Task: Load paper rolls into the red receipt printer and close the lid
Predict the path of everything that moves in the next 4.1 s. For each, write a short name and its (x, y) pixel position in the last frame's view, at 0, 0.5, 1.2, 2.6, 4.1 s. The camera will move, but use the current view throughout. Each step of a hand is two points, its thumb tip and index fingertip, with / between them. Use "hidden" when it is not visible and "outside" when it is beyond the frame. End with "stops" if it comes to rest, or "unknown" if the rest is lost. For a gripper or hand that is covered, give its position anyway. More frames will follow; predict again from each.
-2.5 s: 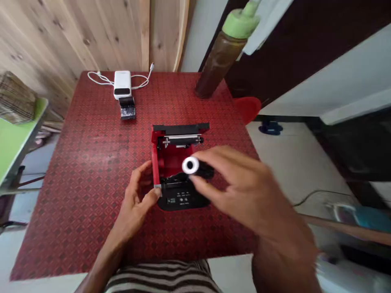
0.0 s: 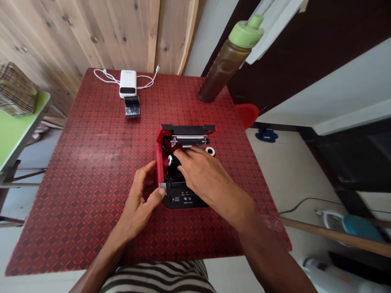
black paper roll with narrow core: (175, 162) (191, 172) (178, 167) (176, 168) hidden
left hand: (164, 184)/(159, 162) (164, 184)/(158, 163) (165, 184)/(159, 162) (165, 184)/(158, 163) (168, 171)/(161, 151)
right hand: (187, 165)/(171, 162) (195, 177)/(183, 172) (190, 171)/(174, 171) (180, 174)/(177, 187) (189, 191)/(180, 184)

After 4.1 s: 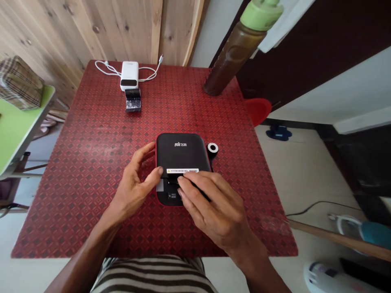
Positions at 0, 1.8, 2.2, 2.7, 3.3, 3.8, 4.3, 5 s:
black paper roll with narrow core: hidden (185, 166) (172, 162) (172, 160) (205, 165) (216, 181) (223, 186) (214, 193)
right hand: (185, 187)/(175, 180) (219, 185)/(216, 172) (181, 154)/(169, 158) (174, 158)/(166, 158) (203, 167)/(197, 161) (212, 185)/(208, 177) (218, 189)/(216, 183) (239, 180)/(231, 166)

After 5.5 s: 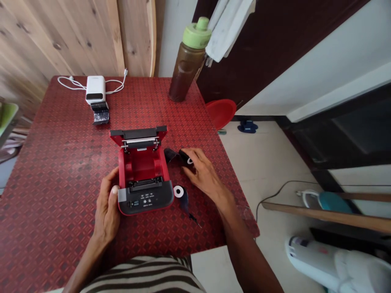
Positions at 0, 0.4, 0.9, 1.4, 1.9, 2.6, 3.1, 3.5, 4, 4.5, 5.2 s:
black paper roll with wide core: (186, 159) (200, 151) (145, 193) (131, 187) (140, 171) stops
left hand: (116, 183)/(119, 168) (116, 184)/(121, 168) (118, 185)/(124, 170) (120, 186)/(125, 171) (119, 186)/(124, 171) (119, 185)/(124, 171) (118, 185)/(124, 171) (97, 152)/(107, 136) (126, 175)/(117, 155) (127, 178)/(124, 156) (125, 187)/(122, 167)
right hand: (184, 165)/(178, 152) (191, 156)/(198, 152) (170, 201)/(167, 178) (151, 184)/(143, 181) (150, 173)/(142, 169) (147, 168)/(143, 168) (145, 186)/(134, 189) (149, 186)/(139, 194) (152, 193)/(144, 192) (147, 191)/(146, 174) (169, 199)/(173, 184)

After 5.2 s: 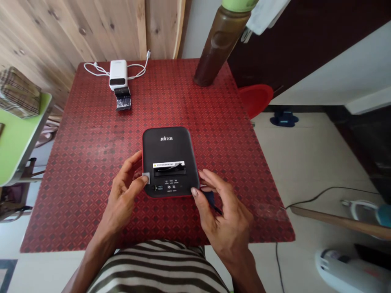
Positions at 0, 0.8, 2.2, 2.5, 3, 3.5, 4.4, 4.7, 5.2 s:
black paper roll with wide core: (165, 155) (165, 155) (164, 152) (226, 127) (204, 139) (199, 137) stops
black paper roll with narrow core: hidden hidden hidden (204, 183) (204, 183) (204, 183) (206, 174) (165, 153) (164, 155)
right hand: (195, 188)/(201, 173) (190, 158)/(176, 155) (168, 151)/(163, 154) (215, 133)/(222, 123) (198, 142)/(206, 139) (203, 153)/(206, 142) (204, 181)/(195, 166) (173, 154)/(164, 158) (170, 152)/(164, 158)

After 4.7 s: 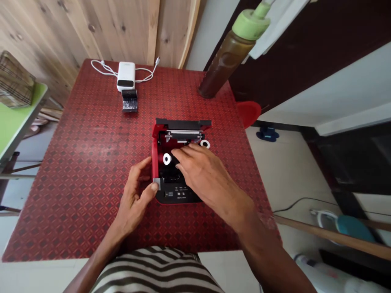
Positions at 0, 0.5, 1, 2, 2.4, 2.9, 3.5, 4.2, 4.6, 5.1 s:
right hand: (180, 161)/(171, 164) (177, 158)/(170, 164) (179, 161)/(163, 163) (190, 180)/(186, 189) (189, 184)/(187, 186) (183, 184)/(182, 184) (194, 197)/(202, 178) (190, 197)/(203, 177) (207, 177)/(208, 165) (171, 158)/(164, 162)

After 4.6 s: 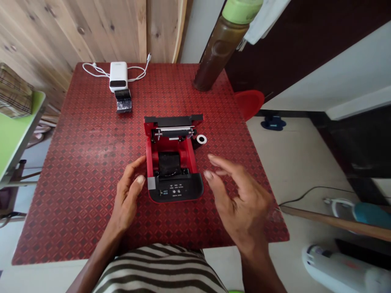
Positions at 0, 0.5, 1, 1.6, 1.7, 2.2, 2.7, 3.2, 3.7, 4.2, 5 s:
black paper roll with wide core: (200, 141) (200, 141) (200, 141) (200, 141) (200, 141) (201, 141) (263, 159) (169, 160) (167, 161) (165, 158) hidden
black paper roll with narrow core: (169, 162) (165, 160) (189, 163) (203, 177) (203, 177) (204, 177) (204, 177) hidden hidden hidden hidden
left hand: (142, 175)/(147, 158) (148, 178)/(148, 158) (150, 177)/(148, 157) (148, 177)/(147, 157) (148, 177)/(147, 157) (149, 176)/(148, 157) (149, 177)/(148, 158) (150, 177)/(148, 159) (150, 178)/(148, 159) (150, 177)/(149, 159) (152, 145)/(150, 144)
right hand: (202, 173)/(201, 161) (167, 156)/(161, 161) (192, 167)/(186, 161) (201, 183)/(196, 172) (206, 185)/(199, 170) (191, 149)/(198, 138) (235, 168)/(238, 149) (177, 161)/(167, 161) (169, 154)/(164, 159) (174, 175)/(160, 168) (182, 181)/(170, 183)

